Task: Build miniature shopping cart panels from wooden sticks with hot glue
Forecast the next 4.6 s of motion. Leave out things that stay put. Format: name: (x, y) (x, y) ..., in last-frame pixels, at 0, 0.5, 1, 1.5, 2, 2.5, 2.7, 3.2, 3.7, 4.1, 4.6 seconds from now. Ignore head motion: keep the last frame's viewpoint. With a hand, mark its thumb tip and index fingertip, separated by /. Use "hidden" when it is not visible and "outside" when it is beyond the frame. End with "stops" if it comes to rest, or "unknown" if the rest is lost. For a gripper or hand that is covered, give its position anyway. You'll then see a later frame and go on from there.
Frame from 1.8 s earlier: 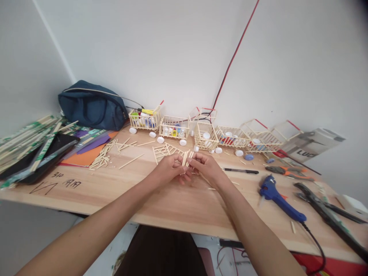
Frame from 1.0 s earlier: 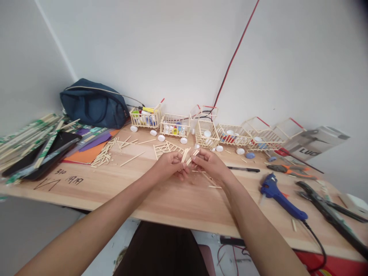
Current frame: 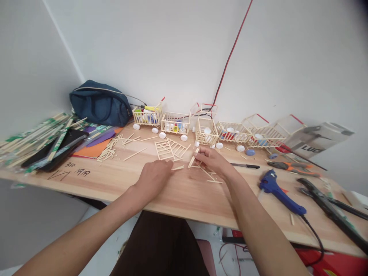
short wooden stick: (193, 159) (189, 163) (189, 161) (186, 162) (184, 173) (185, 179) (186, 179) (186, 177) (186, 181) stops
thin wooden stick: hidden hidden hidden hidden hidden hidden hidden hidden (202, 168) (206, 181) (220, 183)
left hand: (171, 171)/(167, 171) (169, 166)/(165, 168) (170, 168)/(165, 168) (178, 166)/(177, 162) (181, 173)/(183, 176) (178, 179)/(181, 180) (177, 178)/(181, 180) (175, 176)/(178, 175) (177, 179)/(178, 177) (178, 182)/(181, 180) (179, 181)/(182, 181)
right hand: (192, 154)/(198, 159) (188, 161)/(192, 164) (189, 160)/(192, 162) (186, 161)/(189, 163) (189, 173)/(189, 176) (192, 180)/(190, 183) (194, 177)/(191, 179) (234, 159)/(230, 167) (207, 171)/(206, 174) (204, 180)/(207, 185) (219, 161)/(219, 165)

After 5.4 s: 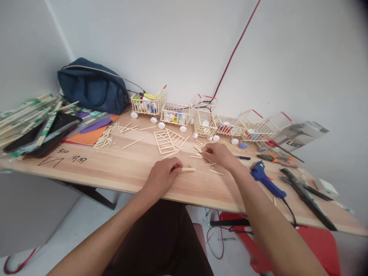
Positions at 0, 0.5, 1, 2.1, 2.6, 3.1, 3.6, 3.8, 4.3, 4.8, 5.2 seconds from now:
short wooden stick: (188, 170) (185, 170) (177, 172) (185, 169) (196, 171) (194, 171) (196, 172) (194, 170) (188, 167) (190, 169) (195, 170)
short wooden stick: hidden hidden hidden hidden hidden hidden hidden (209, 143) (196, 159) (201, 155) (196, 163)
few long wooden sticks: (202, 155) (199, 149) (146, 135) (134, 137) stops
right hand: (205, 154)/(206, 157) (199, 153)/(202, 152) (152, 141)/(153, 141) (219, 146)/(215, 149) (216, 157)/(214, 158) (216, 158)/(212, 158) (215, 152)/(215, 154) (210, 138)/(212, 140) (197, 154)/(196, 152) (203, 149)/(205, 151) (197, 156)/(198, 158)

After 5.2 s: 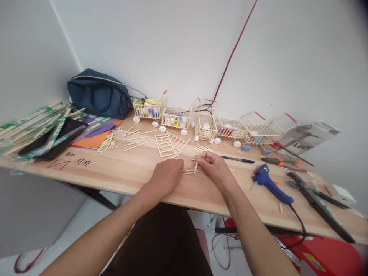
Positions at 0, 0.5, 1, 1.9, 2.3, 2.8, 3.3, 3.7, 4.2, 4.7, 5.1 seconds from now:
short wooden stick: (189, 170) (189, 167) (190, 167) (192, 167) (193, 167) (193, 168) (194, 168) (194, 169) (195, 160) (194, 152) (191, 141)
short wooden stick: (196, 166) (196, 168) (197, 169) (196, 172) (195, 173) (197, 176) (198, 180) (200, 180) (202, 179) stops
left hand: (181, 170)/(180, 172) (181, 169)/(178, 169) (184, 171)/(188, 171) (186, 178)/(188, 173) (187, 178)/(188, 177) (186, 178)/(187, 177) (184, 171)/(187, 173) (184, 168)/(187, 171) (182, 166)/(187, 164) (186, 155)/(186, 159) (185, 144)/(185, 148)
right hand: (196, 159)/(198, 161) (195, 161)/(196, 161) (193, 162)/(194, 163) (193, 163)/(193, 165) (200, 166)/(199, 169) (202, 168)/(203, 171) (201, 173)/(201, 173) (203, 173)/(201, 172) (205, 169)/(200, 170) (190, 154)/(190, 157) (186, 141)/(186, 149)

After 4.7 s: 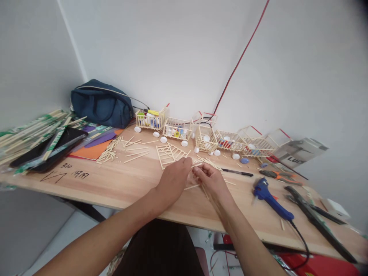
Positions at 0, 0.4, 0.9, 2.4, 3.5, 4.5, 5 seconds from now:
ladder-shaped stick panel: (166, 156) (166, 156) (166, 156) (165, 154) (170, 147) (171, 154) (173, 156)
short wooden stick: (197, 165) (194, 154) (200, 150) (190, 153) (189, 147) stops
left hand: (189, 168)/(189, 172) (188, 158)/(187, 161) (162, 136)/(165, 137) (159, 144)/(160, 147) (178, 147)/(179, 150) (181, 152)/(185, 151) (183, 152)/(185, 150)
right hand: (193, 168)/(192, 170) (189, 155)/(189, 162) (200, 146)/(198, 152) (189, 151)/(190, 157) (191, 151)/(187, 149) (191, 148)/(187, 145) (191, 148)/(186, 146)

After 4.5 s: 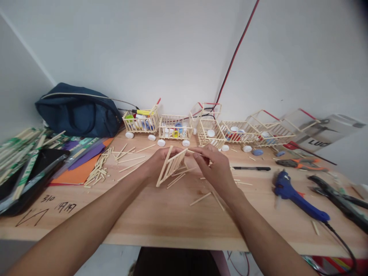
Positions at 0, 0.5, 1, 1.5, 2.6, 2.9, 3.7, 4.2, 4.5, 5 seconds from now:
ladder-shaped stick panel: (171, 166) (174, 169) (173, 170) (177, 172) (174, 181) (173, 185) (180, 187) (181, 192) (174, 188) (164, 179)
short wooden stick: (194, 153) (194, 153) (192, 153) hidden hidden hidden (186, 164) (186, 164) (190, 164) (179, 154)
left hand: (183, 160)/(188, 157) (186, 162)/(188, 156) (186, 160)/(189, 157) (187, 163)/(191, 157) (187, 157)/(186, 164) (188, 161)/(185, 165) (185, 163)/(187, 162) (187, 165)/(184, 163) (179, 160)/(177, 159) (168, 152)/(166, 150)
right hand: (195, 154)/(189, 150) (196, 154)/(189, 151) (194, 156)/(188, 145) (196, 157)/(186, 148) (192, 162)/(182, 156) (191, 163)/(180, 158) (187, 165)/(187, 165) (188, 165)/(188, 166) (204, 154)/(191, 157) (190, 161)/(190, 165)

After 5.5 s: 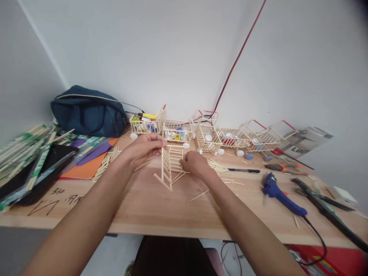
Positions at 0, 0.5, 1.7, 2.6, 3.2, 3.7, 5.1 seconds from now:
ladder-shaped stick panel: (176, 159) (186, 154) (185, 171) (181, 172) (185, 175) (186, 176) (181, 174)
short wooden stick: (175, 146) (172, 145) (175, 152) (175, 151) (177, 152) stops
left hand: (168, 146)/(166, 144) (164, 145)/(161, 144) (167, 150)/(167, 148) (167, 150)/(167, 148) (168, 150)/(168, 148) (171, 151)/(168, 149) (171, 153)/(170, 151)
right hand: (183, 161)/(185, 165) (195, 156)/(197, 162) (193, 169)/(193, 167) (184, 168)/(188, 168) (184, 164)/(194, 171) (185, 164)/(195, 171) (183, 155)/(185, 160)

